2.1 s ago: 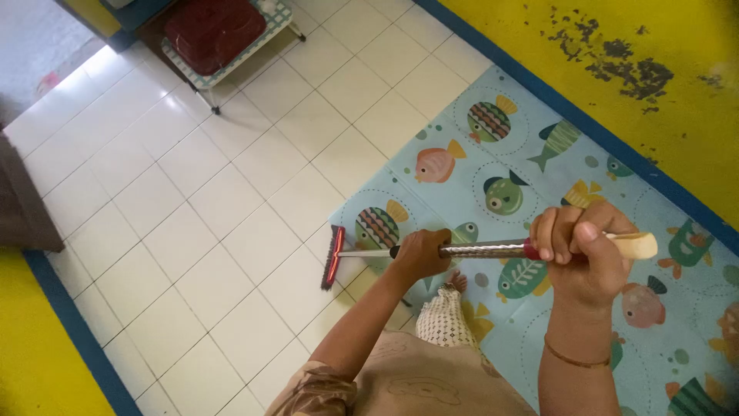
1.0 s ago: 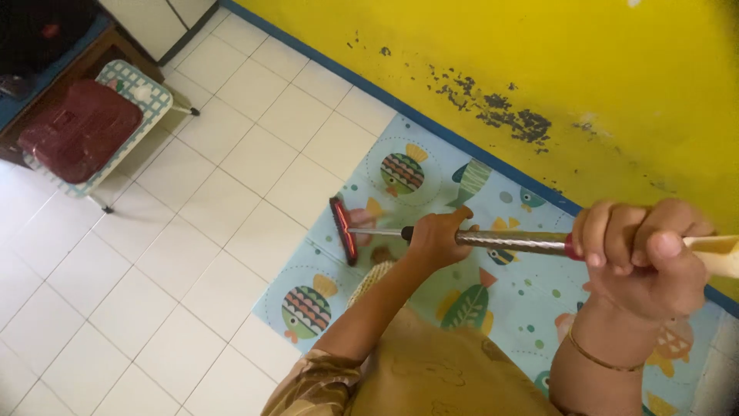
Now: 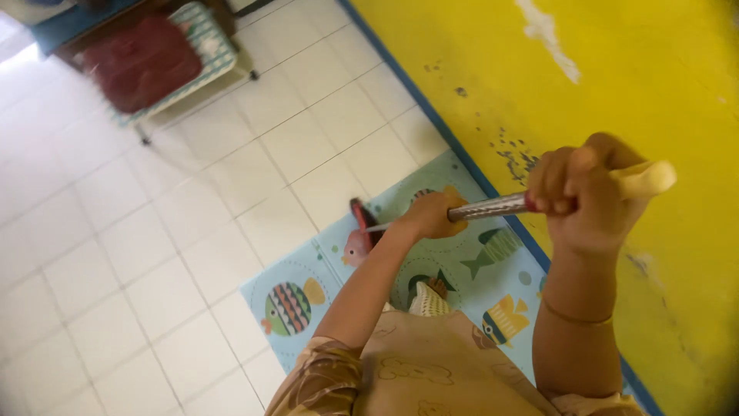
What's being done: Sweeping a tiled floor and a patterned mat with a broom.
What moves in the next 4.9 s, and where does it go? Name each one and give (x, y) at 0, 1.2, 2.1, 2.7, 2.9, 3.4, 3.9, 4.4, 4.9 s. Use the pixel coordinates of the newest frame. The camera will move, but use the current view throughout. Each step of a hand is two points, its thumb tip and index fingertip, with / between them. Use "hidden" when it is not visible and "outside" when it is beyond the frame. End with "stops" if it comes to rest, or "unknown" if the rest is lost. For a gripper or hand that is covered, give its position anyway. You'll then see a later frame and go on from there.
red broom with metal handle: (476, 210) (630, 250) (496, 301) (527, 315) (638, 350) (584, 364) outside (507, 375) outside
left hand: (465, 222)/(461, 218) (621, 242)/(614, 228) (467, 292)/(460, 284) (493, 304)/(488, 293) (595, 314)/(592, 305) (588, 337)/(582, 311) (462, 388)/(458, 375) (479, 357)/(471, 346) (738, 377)/outside
right hand: (588, 153)/(584, 195) outside (622, 273)/(618, 288) (716, 300)/(708, 309) outside outside outside (614, 382)/(601, 387) outside

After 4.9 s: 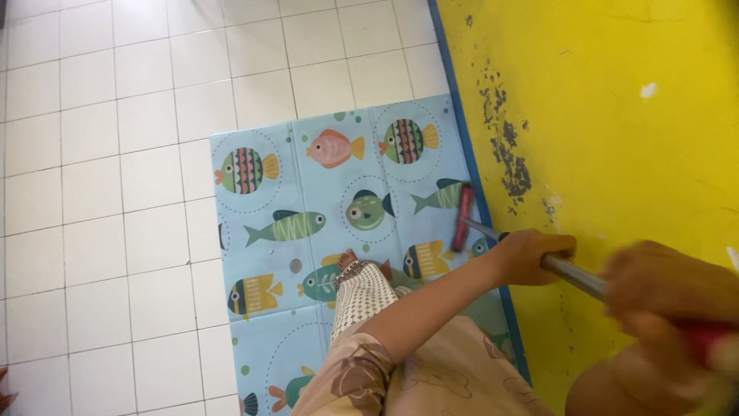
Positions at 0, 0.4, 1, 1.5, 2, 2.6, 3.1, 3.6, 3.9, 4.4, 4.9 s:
red broom with metal handle: (560, 267) (516, 272) (434, 290) (399, 299) (559, 398) (466, 351) (355, 312) outside outside outside outside
left hand: (556, 268)/(560, 255) (512, 266)/(511, 256) (422, 287)/(415, 279) (389, 292)/(384, 281) (554, 364)/(565, 349) (444, 336)/(448, 328) (353, 300)/(347, 293) (550, 395)/(556, 382) outside outside outside
right hand: (633, 312)/(635, 305) (560, 298)/(569, 304) (506, 297)/(501, 308) (472, 314)/(467, 323) outside (566, 412)/(555, 414) (419, 332)/(412, 332) outside outside outside outside

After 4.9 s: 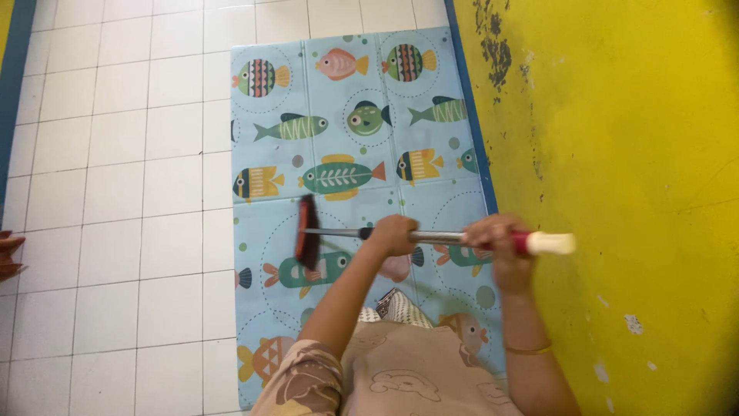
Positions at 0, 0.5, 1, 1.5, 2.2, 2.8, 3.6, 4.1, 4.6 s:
red broom with metal handle: (430, 237) (397, 255) (543, 290) (489, 301) (358, 281) (476, 330) (530, 386) (522, 383) (384, 369)
left hand: (411, 244)/(410, 237) (390, 257)/(386, 250) (547, 288)/(553, 271) (483, 294)/(492, 282) (349, 277)/(351, 272) (464, 315)/(469, 305) (516, 366)/(526, 354) (497, 362)/(496, 355) (369, 356)/(370, 351)
right hand: (493, 228)/(487, 238) (482, 254)/(468, 265) (567, 319)/(581, 330) (514, 334)/(514, 344) (410, 297)/(406, 303) (601, 410)/outside outside outside (443, 399)/(438, 399)

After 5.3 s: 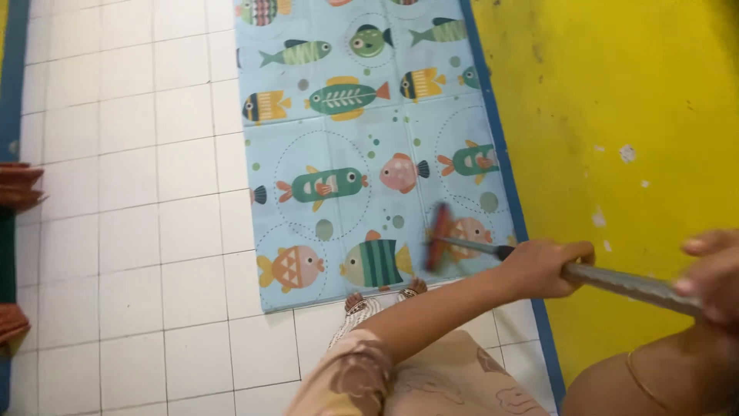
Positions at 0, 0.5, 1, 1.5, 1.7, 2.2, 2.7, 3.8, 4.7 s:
red broom with metal handle: (587, 274) (510, 263) (417, 251) (350, 236) (419, 225) (520, 236) (497, 206) (438, 138) (461, 82)
left hand: (574, 276)/(583, 261) (510, 272)/(519, 260) (412, 255)/(416, 245) (344, 235)/(342, 229) (410, 226)/(408, 213) (534, 242)/(543, 226) (495, 226)/(504, 212) (424, 156)/(420, 147) (473, 130)/(481, 116)
right hand: (700, 296)/(684, 301) (527, 260)/(528, 273) (472, 245)/(469, 255) (410, 251)/(407, 254) (516, 236)/(505, 252) (522, 245)/(538, 257) (504, 192)/(509, 193) (514, 117)/(505, 118) (458, 8)/(463, 25)

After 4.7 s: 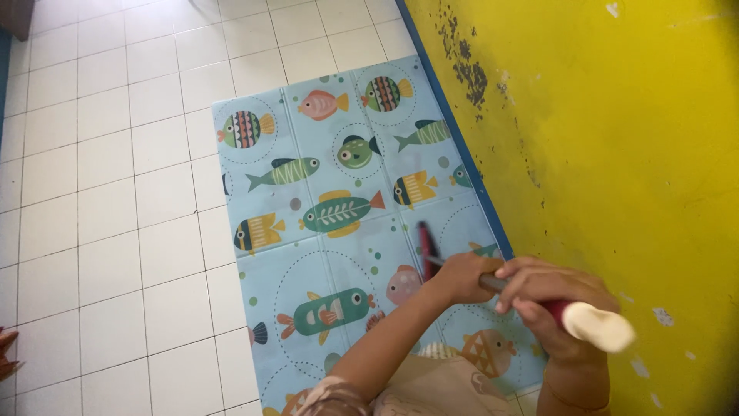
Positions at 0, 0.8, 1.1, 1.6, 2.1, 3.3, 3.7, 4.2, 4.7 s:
red broom with metal handle: (492, 282) (384, 227) (476, 180) (522, 144) (437, 142) (478, 68) (422, 58) (366, 93) (417, 50)
left hand: (498, 293)/(502, 273) (375, 237)/(372, 232) (458, 194)/(456, 188) (526, 171)/(536, 158) (426, 170)/(425, 167) (484, 99)/(485, 95) (431, 98)/(433, 94) (363, 123)/(360, 121) (408, 77)/(407, 76)
right hand: (512, 297)/(515, 299) (445, 204)/(440, 208) (585, 136)/(574, 162) (520, 111)/(543, 120) (486, 88)/(488, 101) (477, 29)/(480, 26) outside/(433, 1) (403, 42)/(402, 49) outside/(483, 1)

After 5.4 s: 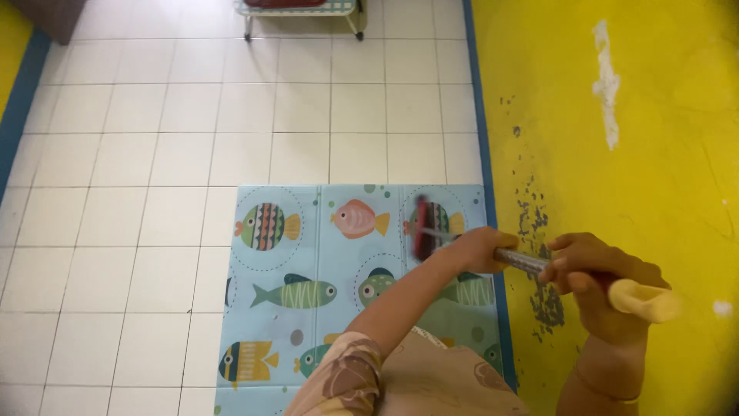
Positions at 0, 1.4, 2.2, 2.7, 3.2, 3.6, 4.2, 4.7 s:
red broom with metal handle: (515, 259) (493, 142) (398, 101) (390, 98) (531, 92) (477, 39) (428, 22) outside
left hand: (506, 265)/(513, 253) (505, 176)/(509, 167) (399, 129)/(398, 121) (382, 120)/(379, 117) (523, 94)/(528, 85) (482, 84)/(481, 75) (416, 50)/(414, 49) (516, 21)/(517, 15)
right hand: (558, 276)/(556, 267) (526, 131)/(524, 103) (422, 64)/(418, 70) (455, 62)/(448, 72) unknown

